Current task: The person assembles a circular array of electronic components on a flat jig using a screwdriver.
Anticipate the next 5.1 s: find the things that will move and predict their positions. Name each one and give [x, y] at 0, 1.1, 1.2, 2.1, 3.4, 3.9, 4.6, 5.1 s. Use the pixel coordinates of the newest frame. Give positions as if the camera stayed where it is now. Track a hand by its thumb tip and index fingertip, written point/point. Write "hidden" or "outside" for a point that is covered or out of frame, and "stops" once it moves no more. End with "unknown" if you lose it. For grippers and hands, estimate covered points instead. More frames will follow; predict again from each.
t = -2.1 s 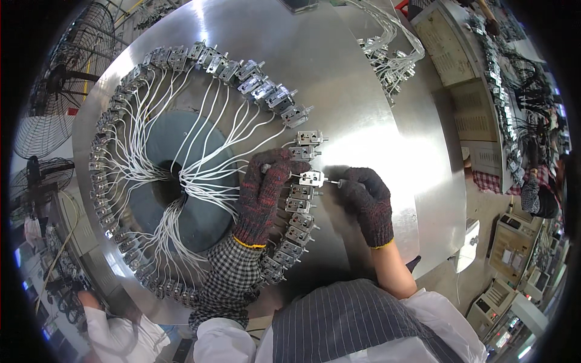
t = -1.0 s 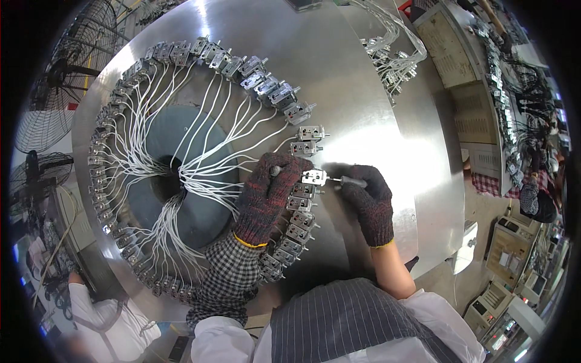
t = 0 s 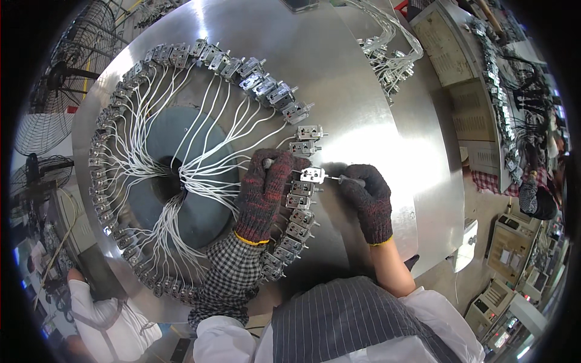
gray-handled screwdriver: [346, 180] [346, 192] stops
screwdriver with pale collar: [280, 167] [274, 179] [275, 178] [278, 180] stops
wired metal component: [312, 175] [312, 163] stops
left hand: [286, 161]/[286, 157] [267, 169]/[277, 168] [268, 170]/[278, 169] [281, 173]/[285, 168] [280, 173]/[288, 170] [277, 172]/[287, 168] [280, 174]/[288, 176] [274, 170]/[286, 175]
right hand: [349, 184]/[348, 178] [352, 197]/[352, 187] stops

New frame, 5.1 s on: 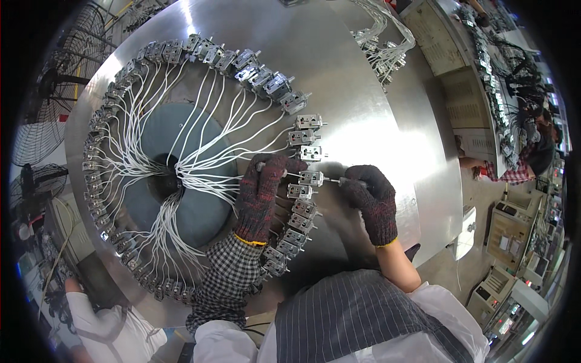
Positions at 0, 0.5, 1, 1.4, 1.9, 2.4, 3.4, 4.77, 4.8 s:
gray-handled screwdriver: [346, 181] [346, 182] [345, 180] [340, 180] [336, 195] [338, 195] [334, 177] [337, 189] [337, 190]
screwdriver with pale collar: [281, 171] [278, 170] [276, 170] [277, 171] [274, 189] [274, 189] [279, 174] [274, 179] [275, 179]
wired metal component: [300, 191] [300, 191] [300, 191] [300, 191] [304, 193] [303, 192] [307, 181] [305, 189] [306, 188]
left hand: [272, 163]/[284, 167] [268, 164]/[284, 163] [269, 161]/[281, 158] [270, 163]/[282, 161] [265, 186]/[273, 179] [266, 185]/[272, 179] [272, 167]/[286, 164] [265, 173]/[276, 167] [263, 173]/[275, 167]
right hand: [348, 186]/[349, 178] [345, 189]/[351, 176] [347, 187]/[351, 175] [347, 189]/[351, 176] [344, 202]/[345, 191] [340, 201]/[339, 190] [342, 178]/[341, 171] [340, 195]/[340, 184] [340, 195]/[341, 184]

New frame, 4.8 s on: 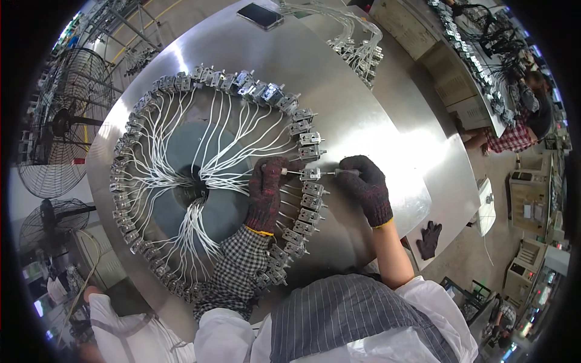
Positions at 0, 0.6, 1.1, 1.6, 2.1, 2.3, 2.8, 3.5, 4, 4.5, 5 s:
gray-handled screwdriver: [340, 172] [340, 174] [338, 174] [337, 173] [351, 197] [350, 202] stops
screwdriver with pale collar: [284, 172] [284, 173] [284, 176] [282, 177] [299, 187] stops
left hand: [273, 166]/[282, 162] [274, 165]/[282, 164] [277, 170]/[288, 167] [269, 171]/[280, 167] [290, 177]/[307, 181] [296, 178]/[306, 182] [294, 176]/[304, 179] [294, 188]/[303, 176] [290, 178]/[300, 176] [295, 186]/[303, 177] [298, 194]/[301, 177]
right hand: [343, 176]/[343, 168] [343, 179]/[345, 169] [345, 181]/[345, 170] [345, 182]/[345, 173] [358, 206]/[360, 198] [355, 211]/[359, 202] [355, 210]/[359, 200] [353, 212]/[357, 203] [352, 213]/[357, 203] [354, 209]/[358, 200] [354, 212]/[357, 205]

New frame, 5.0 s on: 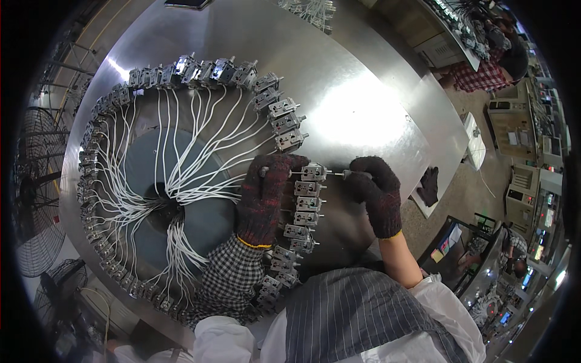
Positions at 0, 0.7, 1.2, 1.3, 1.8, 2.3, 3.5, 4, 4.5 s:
gray-handled screwdriver: [349, 173] [347, 173] [345, 172] [344, 171] [349, 190] stops
screwdriver with pale collar: [286, 172] [282, 170] [281, 172] [282, 173] [277, 187] [281, 187] stops
wired metal component: [313, 172] [313, 171] [310, 170] [310, 170] [305, 158] stops
left hand: [286, 179]/[283, 156] [265, 160]/[280, 159] [266, 163]/[280, 156] [267, 165]/[281, 160] [264, 184]/[281, 177] [269, 183]/[281, 181] [277, 179]/[290, 176] [273, 180]/[286, 175] [279, 180]/[290, 175]
right hand: [355, 180]/[355, 170] [352, 182]/[356, 169] [352, 181]/[353, 167] [351, 181]/[352, 166] [358, 196]/[356, 185] [360, 190]/[352, 183] [354, 197]/[353, 184] [354, 197]/[351, 181] [354, 192]/[353, 177]

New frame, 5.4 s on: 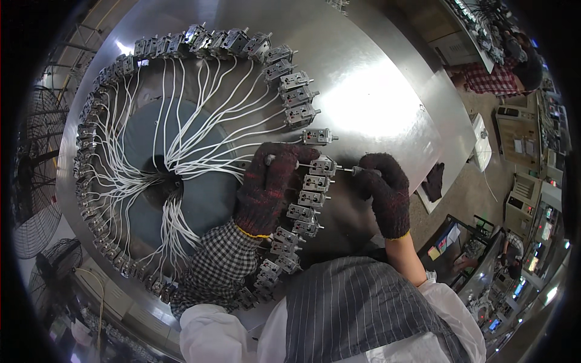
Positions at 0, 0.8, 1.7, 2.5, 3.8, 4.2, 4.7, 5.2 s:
gray-handled screwdriver: [359, 171] [356, 173] [352, 185] [350, 183] [353, 185] [353, 187] [353, 187] [350, 201]
screwdriver with pale collar: [291, 163] [287, 163] [289, 185] [286, 181] [285, 177] [284, 178] [279, 188] [283, 199]
left hand: [289, 157]/[301, 153] [276, 154]/[290, 150] [279, 180]/[290, 175] [278, 180]/[284, 171] [279, 174]/[281, 167] [276, 173]/[283, 167] [267, 186]/[273, 180] [274, 195]/[280, 186]
right hand: [365, 175]/[364, 165] [359, 184]/[362, 170] [354, 193]/[356, 175] [354, 188]/[354, 175] [358, 193]/[359, 179] [359, 194]/[358, 182] [360, 196]/[358, 184] [355, 208]/[355, 195]

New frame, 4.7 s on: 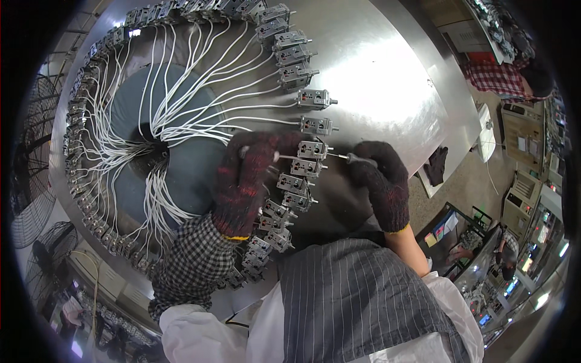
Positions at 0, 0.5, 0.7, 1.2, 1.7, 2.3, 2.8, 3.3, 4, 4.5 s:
gray-handled screwdriver: [353, 158] [350, 174] [354, 175] [350, 175] [348, 172] [355, 168] [354, 166] [352, 166] [358, 179] [347, 187]
screwdriver with pale collar: [272, 155] [276, 167] [278, 168] [277, 164] [277, 164] [278, 160] [279, 154] [278, 153] [269, 175] [277, 177]
wired metal component: [293, 184] [293, 184] [293, 184] [293, 184] [293, 184] [293, 184] [293, 184] [293, 184] [300, 179] [307, 179]
left hand: [260, 152]/[266, 147] [266, 162]/[274, 153] [269, 165]/[278, 155] [267, 161]/[276, 153] [271, 162]/[282, 149] [279, 155]/[287, 149] [274, 149]/[281, 142] [270, 147]/[278, 142] [256, 165]/[266, 160] [271, 171]/[280, 165]
right hand: [361, 169]/[359, 155] [355, 182]/[355, 168] [359, 182]/[359, 169] [353, 184]/[355, 167] [352, 180]/[353, 166] [361, 170]/[362, 158] [358, 172]/[362, 161] [356, 177]/[361, 162] [360, 190]/[368, 177] [347, 196]/[353, 181]

